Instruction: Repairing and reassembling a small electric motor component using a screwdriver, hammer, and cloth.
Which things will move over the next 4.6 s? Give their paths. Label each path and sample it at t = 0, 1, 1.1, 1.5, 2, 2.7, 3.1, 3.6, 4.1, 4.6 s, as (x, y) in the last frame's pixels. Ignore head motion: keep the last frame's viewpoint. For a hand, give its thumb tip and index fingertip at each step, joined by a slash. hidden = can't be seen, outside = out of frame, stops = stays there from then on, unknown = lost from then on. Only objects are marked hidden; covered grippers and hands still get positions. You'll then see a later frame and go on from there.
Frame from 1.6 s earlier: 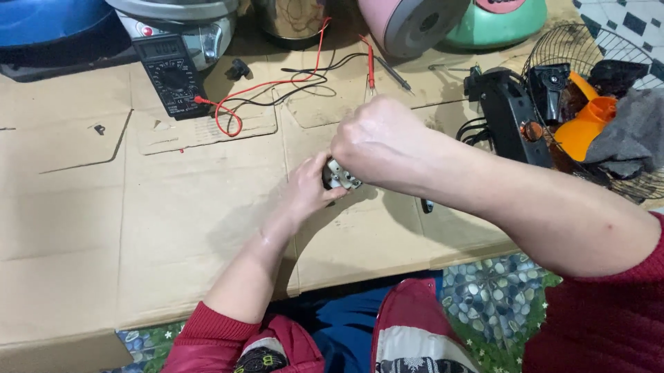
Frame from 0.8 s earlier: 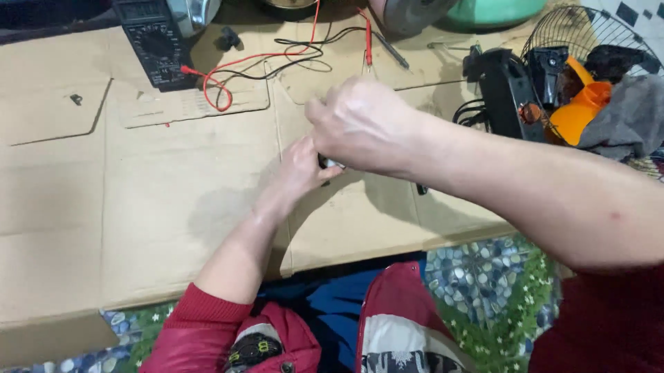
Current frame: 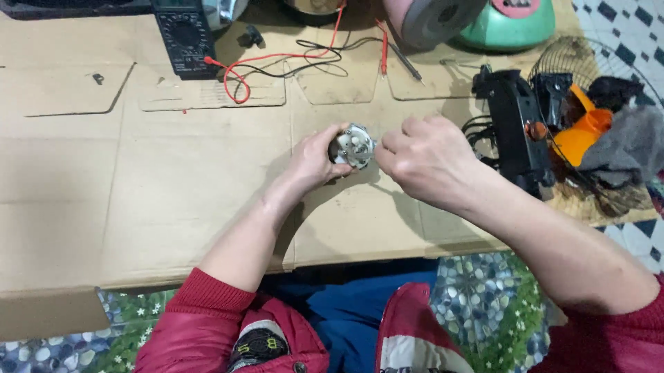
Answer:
slim silver tester screwdriver: hidden hidden hidden (372, 170) (429, 198) (444, 197) stops
gray cloth: (628, 142) (628, 142) (628, 142) (628, 142) (628, 142) (628, 142) outside outside (262, 185) (301, 184)
left hand: (350, 174)/(346, 127) (349, 170)/(345, 128) (351, 172)/(343, 131) (351, 173)/(344, 131) (355, 171)/(343, 127) (358, 181)/(348, 115) (355, 165)/(340, 110) (364, 154)/(357, 116) (222, 147)/(222, 130) (315, 146)/(314, 134)
right hand: (385, 147)/(392, 154) (367, 140)/(377, 151) (371, 146)/(377, 160) (392, 172)/(387, 171) (433, 202)/(434, 196) (632, 146)/(629, 152) outside outside (304, 212)/(309, 209) (329, 216)/(333, 217)

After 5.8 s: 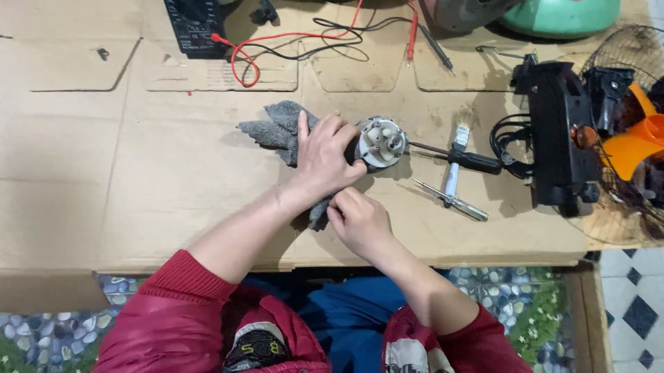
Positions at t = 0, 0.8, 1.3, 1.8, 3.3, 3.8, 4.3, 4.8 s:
small round electric motor: (380, 143) (380, 157) (380, 149) (379, 152) (366, 140) (384, 158) (377, 173) (370, 139)
gray cloth: (290, 145) (311, 168) (324, 153) (344, 129) (345, 188) (377, 227) (341, 230) (325, 186)
left hand: (354, 164)/(356, 138) (348, 167)/(355, 130) (353, 164)/(357, 135) (361, 169)/(368, 132) (343, 158)/(345, 126) (323, 125)/(330, 120) (343, 133)/(340, 133) (344, 127)/(335, 137)
right hand: (331, 205)/(336, 209) (375, 185)/(394, 134) (374, 171)/(379, 125) (375, 173)/(374, 129) (402, 169)/(414, 121) (432, 210)/(445, 190) (358, 233)/(366, 210) (455, 211)/(465, 194)

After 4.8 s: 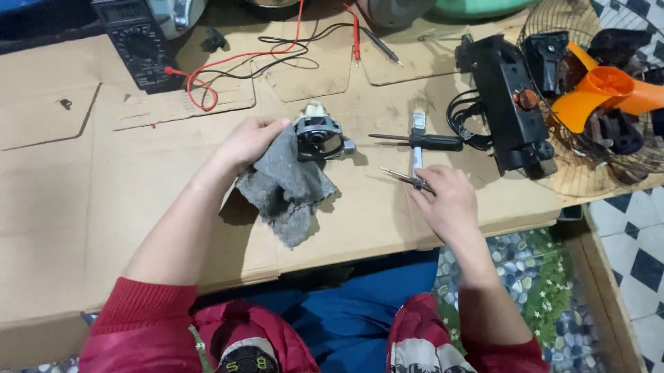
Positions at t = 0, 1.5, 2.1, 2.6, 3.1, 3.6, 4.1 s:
gray cloth: (282, 186) (297, 155) stops
black fan base with orange knob and cord: (509, 104) (504, 98) (504, 102) (451, 108) (456, 119) stops
left hand: (290, 127)/(286, 139) (308, 140)/(305, 101) (308, 141)/(304, 103) (306, 142)/(302, 104) (305, 143)/(301, 106) stops
right hand: (412, 190)/(416, 172) (535, 162)/(539, 146) (540, 123)/(550, 107) (449, 161)/(478, 115) (514, 46)/(521, 40) (504, 42)/(503, 39) (500, 42)/(500, 43)

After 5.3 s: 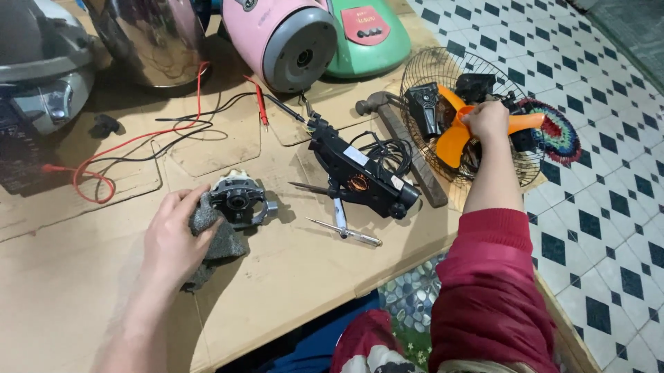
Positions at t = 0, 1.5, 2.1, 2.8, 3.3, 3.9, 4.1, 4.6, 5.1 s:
orange three-blade fan propeller: (469, 118) (462, 104) (504, 97) (505, 92) (499, 102) stops
left hand: (221, 223)/(209, 187) (225, 221)/(211, 185) (225, 221)/(209, 185) (221, 222)/(207, 185) (222, 225)/(207, 188) (224, 228)/(211, 190) (227, 227)/(214, 189) (229, 221)/(215, 186) (235, 219)/(214, 182)
right hand: (465, 117)/(469, 119) (460, 115)/(464, 111) (495, 102)/(500, 101) (497, 95)/(504, 97) (517, 97)/(515, 96) (513, 96)/(517, 98) (510, 97)/(510, 100) (519, 79)/(519, 81) (284, 229)/(276, 215)

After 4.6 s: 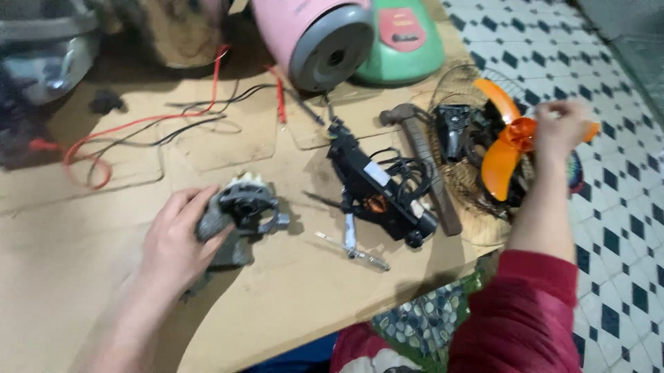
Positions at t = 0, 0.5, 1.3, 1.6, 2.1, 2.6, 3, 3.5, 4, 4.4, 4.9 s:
claw hammer with wooden handle: (428, 166) (428, 166) (428, 166) (428, 166) (429, 161) (426, 156) (423, 152) (427, 145) (423, 132) (419, 89) (265, 166)
left hand: (225, 227)/(215, 188) (233, 225)/(214, 183) (233, 223)/(222, 186) (236, 218)/(214, 184) (223, 211)/(212, 191) (225, 214)/(212, 192) (227, 213)/(214, 187) (228, 214)/(217, 188) (222, 211)/(212, 185) stops
right hand: (546, 110)/(545, 112) (287, 246)/(280, 231) (282, 216)/(281, 190) (281, 221)/(276, 194) (448, 214)/(458, 205) (444, 211)/(452, 188) (440, 209)/(449, 188) (434, 195)/(449, 167) (440, 196)/(449, 168) (412, 193)/(411, 156) (290, 287)/(292, 243)

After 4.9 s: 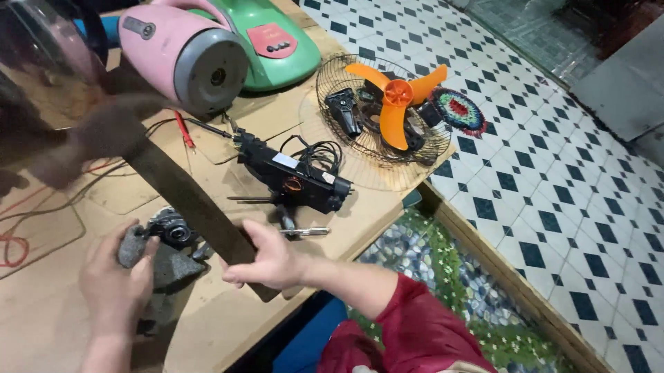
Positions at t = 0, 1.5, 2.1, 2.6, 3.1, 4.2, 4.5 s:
gray cloth: (164, 267) (184, 271) (182, 272) (185, 274) (189, 275) (185, 271) (183, 275)
claw hammer with wooden handle: (176, 186) (236, 228) (235, 224) (219, 237) (251, 231) (218, 223) (230, 214)
left hand: (151, 246)/(133, 223) (171, 236)/(145, 237) (170, 235)/(143, 240) (172, 238)/(145, 239) stops
right hand: (230, 277)/(222, 242) (238, 250)/(234, 216) (240, 248)/(233, 209) (227, 260)/(219, 227) (261, 256)/(255, 222) (221, 249)/(224, 218) (230, 238)/(232, 205)

